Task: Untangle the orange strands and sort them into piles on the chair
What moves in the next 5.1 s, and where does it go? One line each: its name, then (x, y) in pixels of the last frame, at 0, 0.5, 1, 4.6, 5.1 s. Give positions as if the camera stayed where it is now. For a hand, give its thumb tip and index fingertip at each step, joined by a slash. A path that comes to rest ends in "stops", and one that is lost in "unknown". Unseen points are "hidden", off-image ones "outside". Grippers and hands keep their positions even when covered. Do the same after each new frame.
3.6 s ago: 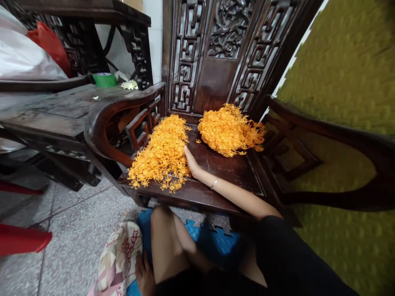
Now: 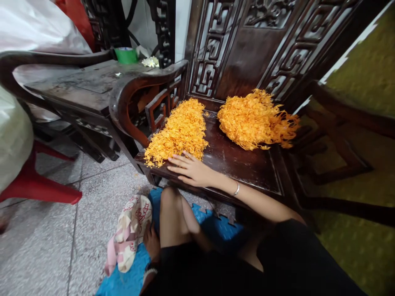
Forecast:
right hand: (182, 174)/(170, 166) (201, 135)/(197, 137) (203, 115)/(206, 112) unknown

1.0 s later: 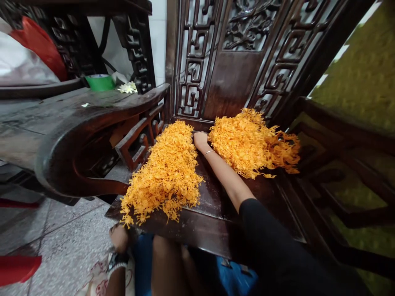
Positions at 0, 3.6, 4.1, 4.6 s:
left hand: (126, 218)/(126, 222) (288, 200)/(282, 179) (264, 186)/(266, 164) unknown

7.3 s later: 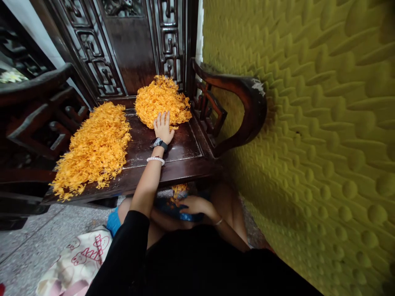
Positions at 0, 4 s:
large tangled bundle of orange strands: (162, 103) (199, 126)
left hand: (173, 130)/(169, 113) (184, 134)/(172, 105)
right hand: (180, 210)/(174, 208) (185, 168)/(193, 159)

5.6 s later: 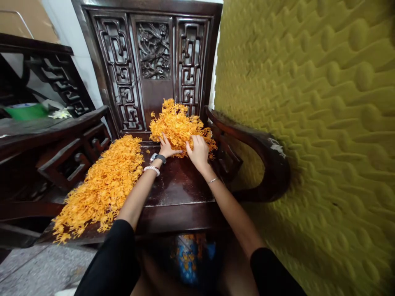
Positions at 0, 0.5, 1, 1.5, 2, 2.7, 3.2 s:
left hand: (182, 152)/(164, 133) (176, 144)/(166, 130) (174, 145)/(167, 130) (178, 156)/(168, 142) (178, 234)/(174, 209) (182, 240)/(175, 210) (183, 238)/(178, 209)
right hand: (188, 143)/(189, 139) (197, 129)/(203, 125) (192, 129)/(196, 119) (199, 176)/(199, 173) (154, 172)/(154, 164) unknown

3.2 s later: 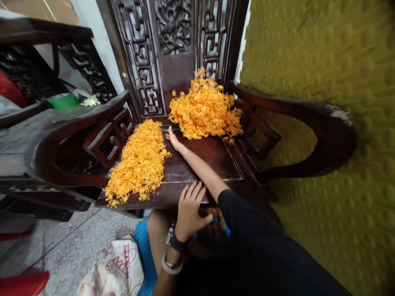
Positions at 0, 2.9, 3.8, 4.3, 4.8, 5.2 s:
small branched bunch of orange strands: (213, 222) (250, 228) (222, 243) (220, 242) (225, 257) (230, 271)
left hand: (215, 212)/(208, 187) (211, 236)/(210, 243) (149, 156)/(148, 153) (200, 209)/(211, 210) (133, 212)/(143, 217) (200, 220)/(207, 217)
right hand: (172, 126)/(167, 129) (260, 223)/(268, 233) (235, 226)/(234, 228) (236, 238)/(242, 251) unknown

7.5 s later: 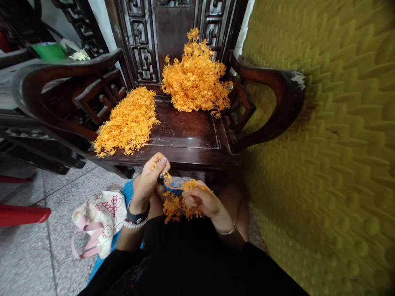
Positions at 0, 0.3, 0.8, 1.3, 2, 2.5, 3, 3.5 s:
small branched bunch of orange strands: (183, 199) (185, 202) (195, 210) (196, 187) (190, 199) (189, 202) (188, 208) (189, 200)
left hand: (165, 159)/(167, 166) (175, 176)/(174, 180) (115, 152)/(121, 171) (142, 186)/(167, 192) (189, 200)/(183, 204) (177, 192)/(171, 206) (161, 184)/(159, 197) (155, 181)/(157, 200)
right hand: (186, 189)/(196, 199) (186, 188)/(197, 200) (208, 206)/(209, 215) (180, 194)/(186, 183) (188, 186)/(190, 192) (188, 185)/(193, 196) (183, 193)/(183, 199) (193, 179)/(190, 186)

